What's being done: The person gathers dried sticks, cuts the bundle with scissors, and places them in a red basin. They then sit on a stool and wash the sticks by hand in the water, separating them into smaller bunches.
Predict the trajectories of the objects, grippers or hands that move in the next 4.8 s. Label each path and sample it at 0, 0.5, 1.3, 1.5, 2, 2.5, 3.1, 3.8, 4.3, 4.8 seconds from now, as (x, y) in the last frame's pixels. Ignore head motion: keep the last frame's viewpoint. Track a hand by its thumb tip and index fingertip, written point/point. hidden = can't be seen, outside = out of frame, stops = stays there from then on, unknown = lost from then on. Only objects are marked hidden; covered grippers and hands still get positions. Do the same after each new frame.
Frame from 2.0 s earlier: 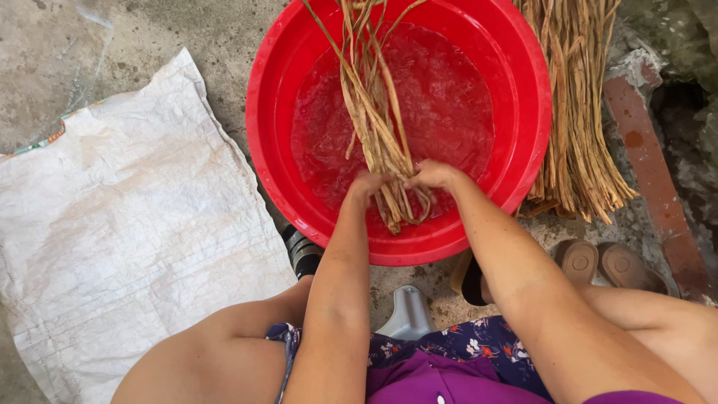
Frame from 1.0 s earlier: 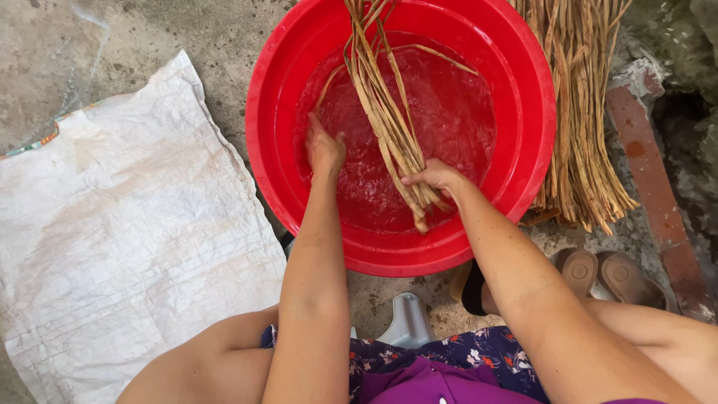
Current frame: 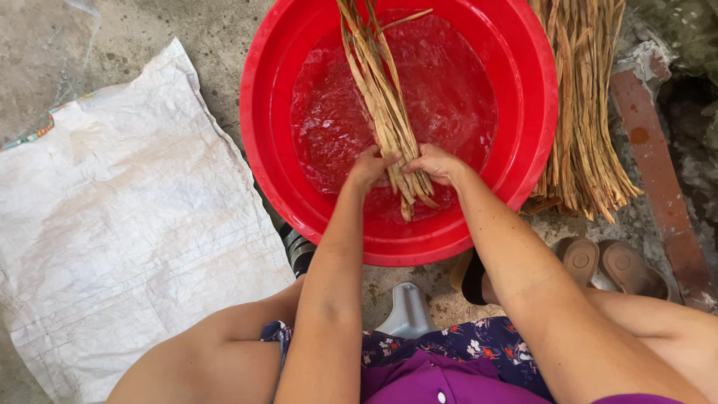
bundle of dried tan stalks: (380, 101) (383, 105) (374, 95) (373, 97) (362, 81) (370, 86) (425, 69) (413, 85) stops
left hand: (398, 154)/(390, 148) (411, 183)/(404, 171) (395, 156)/(384, 154) (407, 175)/(398, 169) (397, 145)/(391, 152) (402, 160)/(400, 165) (409, 142)/(408, 139) (392, 146)/(394, 150) (405, 157)/(407, 154) (406, 164)/(402, 146)
right hand: (404, 163)/(397, 154) (413, 186)/(406, 176) (401, 166)/(397, 159) (405, 187)/(406, 187) (384, 168)/(384, 160) (394, 137)/(404, 127) (468, 48)/(446, 57) (402, 140)/(409, 138) (412, 147)/(419, 145) (411, 158)/(409, 155)

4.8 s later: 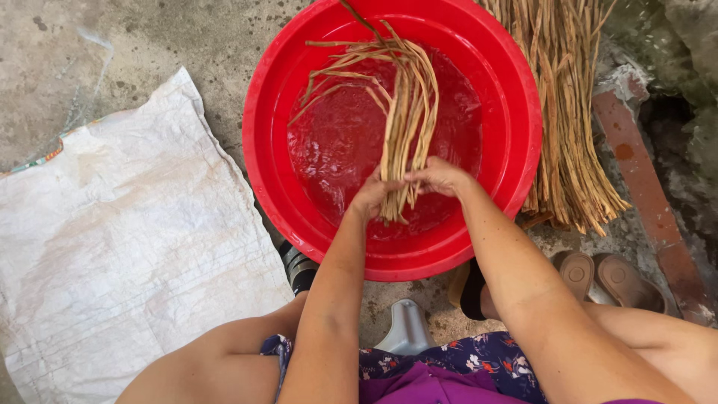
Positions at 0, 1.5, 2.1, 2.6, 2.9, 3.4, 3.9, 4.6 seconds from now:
bundle of dried tan stalks: (411, 107) (409, 102) (394, 143) (386, 141) (389, 90) (371, 137) (402, 132) (398, 112)
left hand: (402, 182)/(398, 165) (391, 162)/(382, 173) (392, 176)/(394, 176) (301, 90)/(309, 92) (308, 137)/(317, 138) (379, 170)/(383, 170) (303, 101)/(316, 99) (365, 151)/(354, 160)
right hand: (406, 177)/(404, 174) (406, 169)/(407, 172) (380, 213)/(381, 209) (431, 182)/(419, 154) (422, 145)/(416, 131) (379, 207)/(373, 207) (444, 165)/(426, 133) (397, 189)/(394, 180)

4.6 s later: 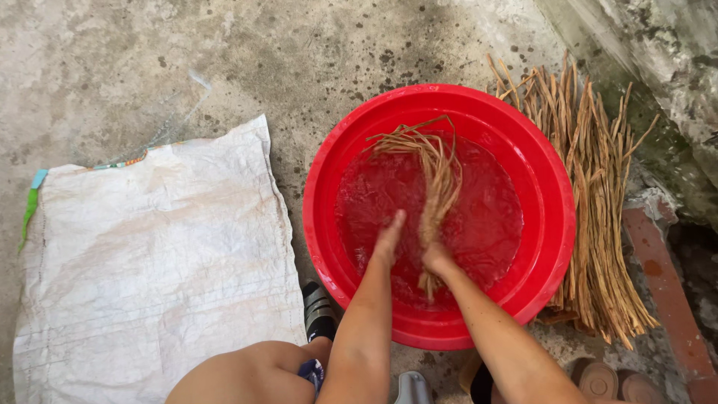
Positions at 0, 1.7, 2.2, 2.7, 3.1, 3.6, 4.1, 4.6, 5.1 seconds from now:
bundle of dried tan stalks: (439, 189) (25, 206) (193, 280) stops
bundle of dried tan stalks: hidden hidden hidden hidden hidden (582, 220) (628, 187) (421, 139) (394, 176)
left hand: (402, 216)/(389, 222) (4, 188)/outside (146, 242)/(142, 252) (313, 100)/(314, 71) (434, 151)/(430, 132) (406, 166)/(405, 156) (408, 169)/(409, 158) (403, 176)/(399, 167) (410, 218)/(408, 228)
right hand: (425, 257)/(423, 249) (399, 219)/(388, 197) (501, 173)/(495, 165) (590, 245)/(603, 242) (545, 258)/(579, 258) (571, 253)/(574, 257) (610, 198)/(607, 193) (419, 223)/(424, 207) (406, 229)/(403, 231)

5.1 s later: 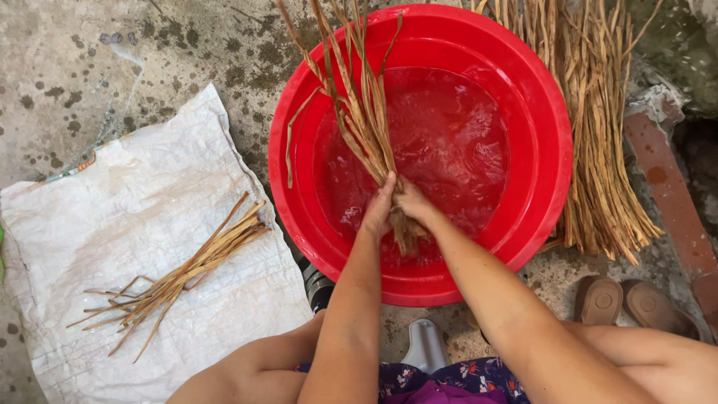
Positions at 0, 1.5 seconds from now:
bundle of dried tan stalks: (368, 129) (354, 105)
left hand: (392, 174)/(394, 182) (367, 149)/(393, 143)
right hand: (391, 186)/(389, 187) (384, 170)/(387, 168)

